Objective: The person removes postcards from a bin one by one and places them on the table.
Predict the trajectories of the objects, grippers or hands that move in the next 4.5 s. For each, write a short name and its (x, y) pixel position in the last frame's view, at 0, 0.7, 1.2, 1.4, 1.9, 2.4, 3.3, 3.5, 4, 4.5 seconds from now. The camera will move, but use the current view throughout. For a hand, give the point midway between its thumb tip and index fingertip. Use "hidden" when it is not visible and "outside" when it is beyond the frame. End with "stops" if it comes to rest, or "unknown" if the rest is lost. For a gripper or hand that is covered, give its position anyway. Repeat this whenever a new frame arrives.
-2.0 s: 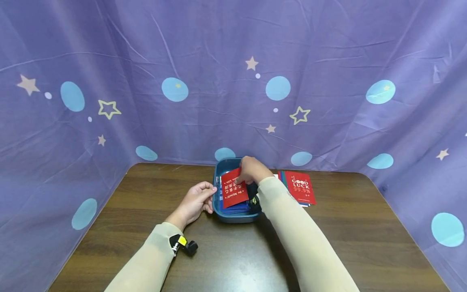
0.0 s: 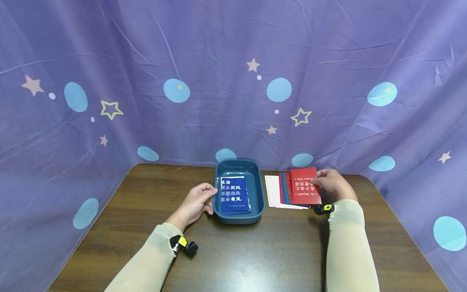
blue postcard with four lines of white text: (234, 194) (234, 194) (234, 194) (234, 194) (234, 194) (234, 194) (237, 187) (238, 183) (267, 175) (292, 176)
right hand: (306, 180) (306, 189) (296, 172) (284, 169) (248, 175) (230, 182) (234, 173) (238, 168) (266, 164) (293, 167)

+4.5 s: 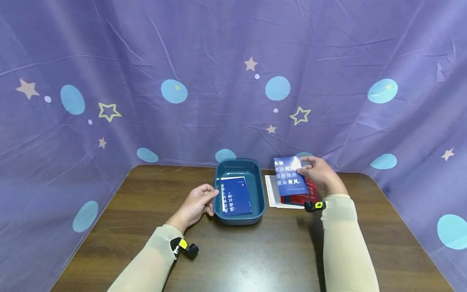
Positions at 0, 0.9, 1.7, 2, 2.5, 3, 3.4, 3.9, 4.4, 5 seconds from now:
blue postcard with four lines of white text: (291, 176) (309, 189) (306, 189) stops
blue postcard with two lines of white text: (236, 195) (236, 195) (236, 195) (236, 195) (236, 195) (236, 195) (230, 197) (230, 196) (234, 181) (272, 173)
right hand: (293, 166) (311, 185) (303, 186) (304, 183) (278, 169) (238, 169) (230, 180) (231, 184) (238, 168) (274, 159)

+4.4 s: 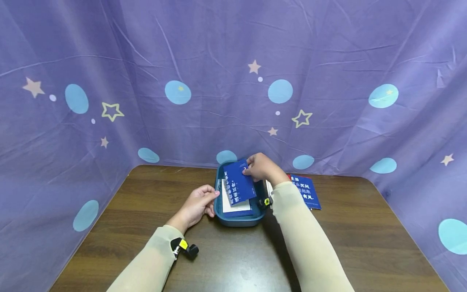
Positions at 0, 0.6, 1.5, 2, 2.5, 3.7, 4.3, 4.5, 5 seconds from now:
blue postcard with two lines of white text: (240, 182) (276, 174) (312, 184) (309, 191) (307, 192) (304, 194) stops
right hand: (240, 169) (275, 161) (312, 175) (308, 185) (309, 189) (300, 168) (269, 166) (254, 167) (233, 179)

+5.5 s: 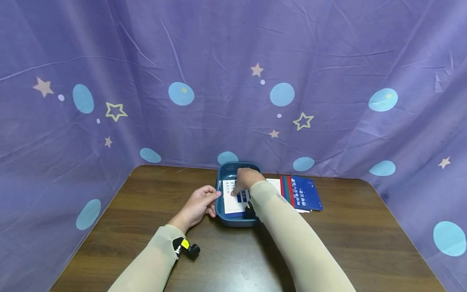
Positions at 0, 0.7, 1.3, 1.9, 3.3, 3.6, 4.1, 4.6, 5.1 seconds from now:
white postcard with blue text bars: (237, 195) (241, 184) (271, 172) (299, 173) (310, 191) (306, 193) stops
right hand: (230, 186) (239, 173) (268, 160) (300, 165) (310, 189) (303, 176) (276, 172) (242, 173) (230, 186)

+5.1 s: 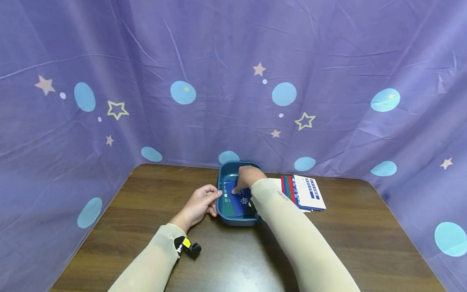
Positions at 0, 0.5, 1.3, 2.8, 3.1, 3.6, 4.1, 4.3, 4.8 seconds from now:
blue postcard with two large characters: (242, 197) (242, 192) (269, 174) (315, 189) stops
right hand: (231, 186) (237, 183) (265, 166) (313, 186) (313, 188) (313, 185) (295, 171) (286, 170) (251, 170)

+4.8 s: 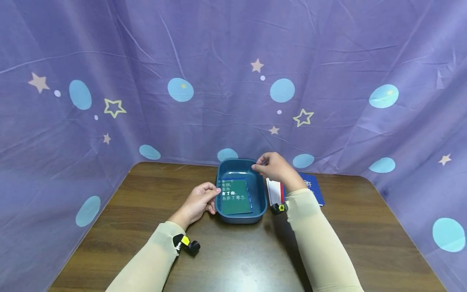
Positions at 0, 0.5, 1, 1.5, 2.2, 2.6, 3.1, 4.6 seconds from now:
green postcard with white text: (236, 196) (236, 196) (236, 197) (239, 190) (268, 172) (286, 171) (307, 176) (311, 189)
right hand: (249, 168) (230, 181) (229, 185) (234, 176) (265, 162) (286, 161) (305, 169) (311, 184)

